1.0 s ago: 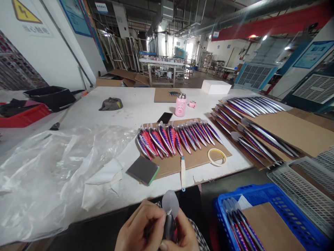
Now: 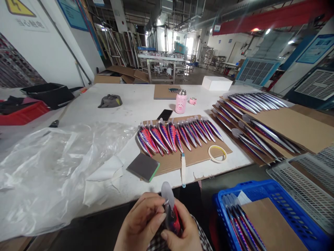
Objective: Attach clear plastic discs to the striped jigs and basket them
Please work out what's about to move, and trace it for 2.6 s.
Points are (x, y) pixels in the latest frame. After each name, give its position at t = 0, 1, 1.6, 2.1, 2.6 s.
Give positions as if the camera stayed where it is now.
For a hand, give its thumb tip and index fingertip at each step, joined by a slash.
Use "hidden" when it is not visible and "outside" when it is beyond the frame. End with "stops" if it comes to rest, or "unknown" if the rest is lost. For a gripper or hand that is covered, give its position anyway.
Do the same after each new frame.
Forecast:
left hand: (163, 214)/(164, 205) (160, 206)/(163, 202) (161, 206)/(165, 205) (161, 205)/(163, 212) (160, 206)/(158, 217)
right hand: (163, 235)/(169, 199) (169, 229)/(170, 200) (171, 229)/(171, 200) (172, 226)/(173, 199) (172, 225)/(170, 200)

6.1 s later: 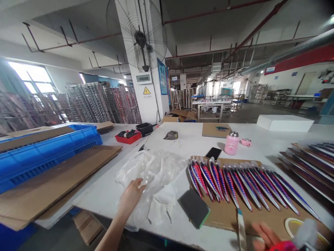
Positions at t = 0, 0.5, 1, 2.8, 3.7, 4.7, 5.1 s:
left hand: (145, 183)/(143, 181) (135, 176)/(134, 177) (184, 219)/(182, 220) unknown

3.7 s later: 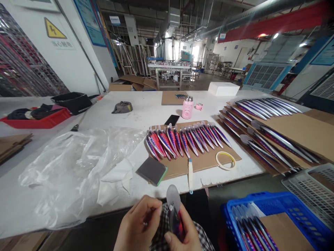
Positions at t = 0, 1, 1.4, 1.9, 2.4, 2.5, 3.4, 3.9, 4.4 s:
red and blue striped lure with clear lip: (176, 218) (173, 220) (172, 219) (173, 218) (176, 232) (177, 232) (172, 222) stops
left hand: (160, 209)/(161, 214) (164, 212)/(167, 210) (164, 207)/(166, 207) (159, 209)/(163, 203) (169, 221)/(169, 218) (170, 223)/(170, 218) (162, 216)/(165, 209) (162, 217)/(166, 211) (162, 218)/(166, 212)
right hand: (165, 237)/(173, 202) (162, 239)/(171, 204) (164, 237)/(171, 203) (169, 237)/(171, 202) (170, 217)/(166, 225) (171, 215)/(166, 225) (161, 231)/(162, 208) (162, 233)/(161, 211) (162, 234)/(161, 211)

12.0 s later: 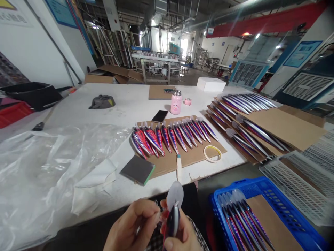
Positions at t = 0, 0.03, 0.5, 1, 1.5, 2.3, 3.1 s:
red and blue striped lure with clear lip: (173, 218) (172, 219) (165, 225) (167, 222) (168, 219) (166, 220) (166, 224)
right hand: (166, 249)/(166, 206) (166, 249)/(165, 207) outside/(159, 208) (154, 244)/(163, 205) (160, 239)/(165, 202) (162, 243)/(164, 204) (164, 247)/(162, 206)

